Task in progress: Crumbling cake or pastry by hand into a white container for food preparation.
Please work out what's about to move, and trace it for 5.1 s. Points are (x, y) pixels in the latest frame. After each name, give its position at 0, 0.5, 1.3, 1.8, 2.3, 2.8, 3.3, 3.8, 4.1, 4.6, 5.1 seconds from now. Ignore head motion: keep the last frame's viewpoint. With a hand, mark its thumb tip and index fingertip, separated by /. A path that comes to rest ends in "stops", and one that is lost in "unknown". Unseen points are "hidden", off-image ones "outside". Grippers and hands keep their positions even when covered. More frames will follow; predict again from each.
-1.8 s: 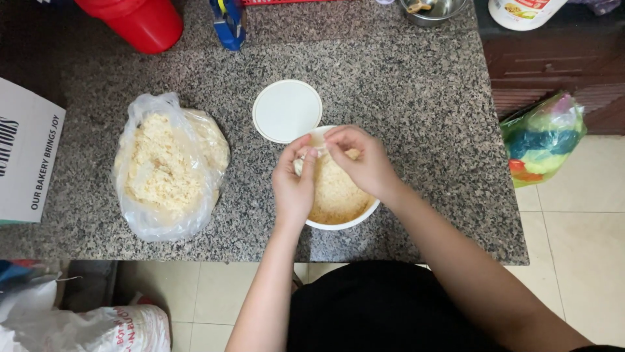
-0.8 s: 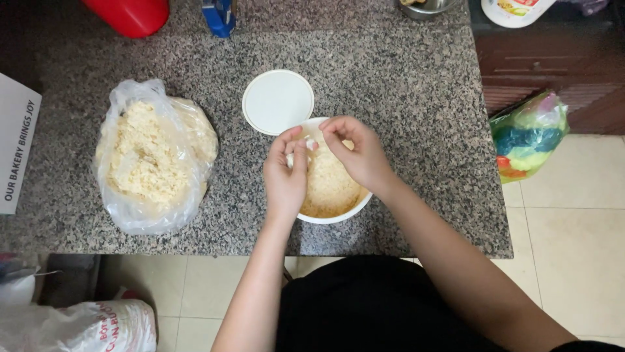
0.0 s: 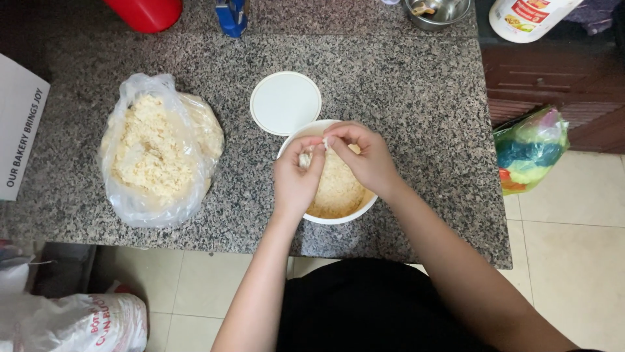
small pale lump of shredded cake: (309, 155) (308, 158) (308, 158) (306, 157) (306, 158) (298, 158) (305, 159) (302, 154) (300, 155) stops
left hand: (321, 149)/(322, 141) (313, 156)/(309, 129) (319, 149)/(322, 146) (318, 150)/(322, 148) (320, 150)/(322, 148) (309, 144)/(316, 142) (286, 139)/(296, 123) (305, 159)/(293, 122) (305, 157)/(290, 120) (306, 159)/(291, 120) (307, 155)/(305, 129)
right hand: (328, 142)/(325, 138) (320, 149)/(316, 140) (330, 138)/(327, 134) (331, 136)/(325, 131) (326, 149)/(326, 145) (337, 133)/(333, 122) (317, 160)/(315, 154) (330, 144)/(326, 141) (331, 141)/(322, 135) (330, 143)/(327, 125) (332, 140)/(329, 136)

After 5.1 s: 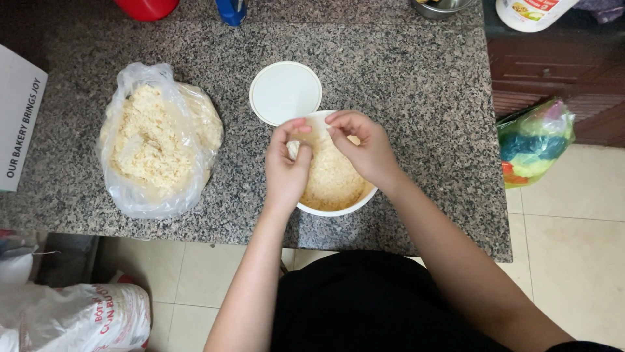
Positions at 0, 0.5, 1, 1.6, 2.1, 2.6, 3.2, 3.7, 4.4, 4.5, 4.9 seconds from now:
left hand: (306, 148)/(303, 121) (317, 140)/(318, 139) (318, 142)/(318, 138) (313, 142)/(315, 139) (295, 131)/(313, 126) (304, 152)/(295, 115) (302, 152)/(289, 116) (317, 142)/(319, 141) (317, 143)/(318, 144) (319, 144)/(318, 144) (308, 142)/(308, 141)
right hand: (331, 132)/(328, 128) (323, 142)/(322, 135) (325, 141)/(323, 139) (329, 135)/(326, 132) (327, 135)/(322, 124) (324, 141)/(322, 136) (329, 136)/(325, 133) (326, 136)/(325, 133) (324, 141)/(321, 135) (324, 141)/(322, 140) (341, 126)/(337, 122)

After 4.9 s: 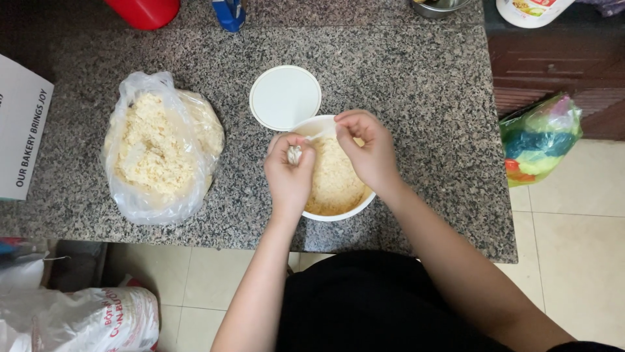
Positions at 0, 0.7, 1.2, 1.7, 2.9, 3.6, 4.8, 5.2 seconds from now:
small pale lump of shredded cake: (295, 154) (301, 154) (298, 154) (299, 155) (304, 158) (289, 149) (307, 150) (302, 152)
left hand: (307, 147)/(307, 146) (317, 149)/(317, 147) (311, 146)/(313, 144) (271, 136)/(293, 122) (290, 138)/(295, 118) (261, 129)/(278, 114) (312, 153)/(302, 127) (307, 154)/(296, 127)
right hand: (340, 129)/(336, 126) (322, 146)/(319, 143) (333, 136)/(331, 113) (323, 137)/(317, 138) (312, 161)/(307, 149) (322, 146)/(321, 142) (320, 142)/(317, 137) (334, 132)/(327, 125)

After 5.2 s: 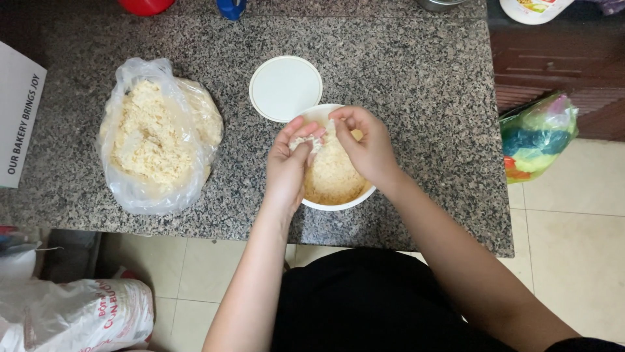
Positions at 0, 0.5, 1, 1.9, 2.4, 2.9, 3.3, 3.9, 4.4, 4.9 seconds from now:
left hand: (310, 146)/(299, 119) (308, 152)/(290, 118) (312, 149)/(292, 120) (306, 136)/(301, 124) (313, 137)/(317, 134) (308, 136)/(311, 132) (308, 136)/(312, 129) (311, 137)/(313, 135) (311, 137)/(313, 136) (288, 132)/(290, 118)
right hand: (339, 125)/(331, 118) (319, 148)/(317, 140) (338, 126)/(333, 119) (328, 131)/(327, 126) (325, 139)/(324, 131) (343, 123)/(341, 116) (324, 137)/(321, 133) (325, 139)/(322, 134) (334, 128)/(332, 125) (326, 136)/(323, 128)

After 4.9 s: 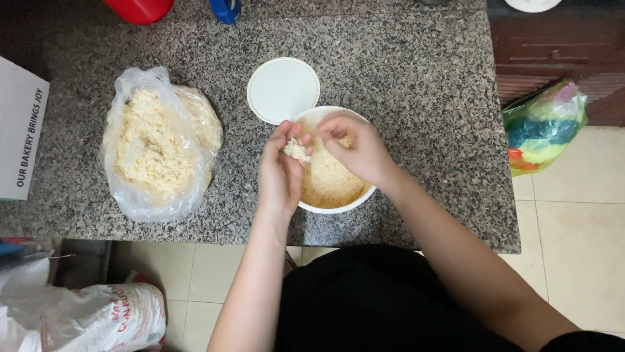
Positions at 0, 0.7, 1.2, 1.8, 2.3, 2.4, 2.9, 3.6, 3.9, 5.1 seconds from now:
small pale lump of shredded cake: (296, 151) (309, 145) (303, 145) (305, 150) (302, 150) (302, 151) (299, 149) (302, 143) (305, 141) (306, 152)
left hand: (285, 136)/(287, 122) (312, 145)/(302, 127) (313, 145)/(300, 129) (314, 140)/(316, 137) (308, 139)/(311, 137) (309, 140)/(311, 137) (306, 140)/(309, 138) (304, 154)/(292, 122) (311, 143)/(301, 125) (287, 135)/(293, 125)
right hand: (324, 138)/(320, 131) (317, 143)/(317, 134) (330, 124)/(327, 119) (323, 131)/(319, 126) (320, 141)/(319, 135) (320, 142)/(320, 136) (341, 124)/(335, 117) (318, 152)/(317, 143) (323, 139)/(320, 135) (330, 131)/(322, 127)

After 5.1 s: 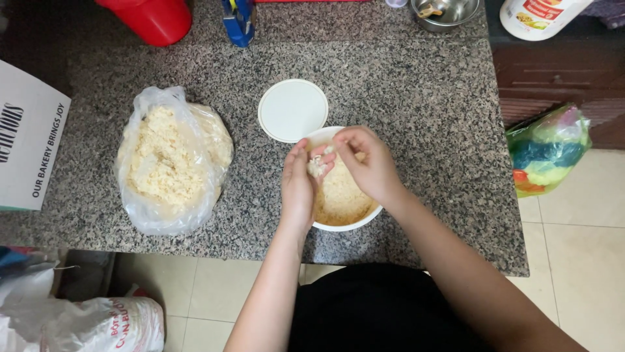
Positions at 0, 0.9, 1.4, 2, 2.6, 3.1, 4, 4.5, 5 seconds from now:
small pale lump of shredded cake: (316, 165) (320, 161) (323, 162) (329, 162) (324, 162) (320, 148) stops
left hand: (299, 149)/(305, 139) (323, 159)/(326, 148) (328, 154)/(331, 152) (333, 155)/(336, 154) (337, 153)/(338, 150) (335, 143)/(336, 138) (338, 142)/(338, 136) (329, 143)/(331, 136) (306, 135)/(319, 117)
right hand: (340, 146)/(333, 142) (339, 146)/(336, 144) (340, 145)/(336, 142) (339, 146)/(335, 143) (342, 143)/(338, 136) (355, 131)/(347, 127) (346, 139)/(346, 138) (365, 127)/(362, 126) (349, 139)/(349, 133)

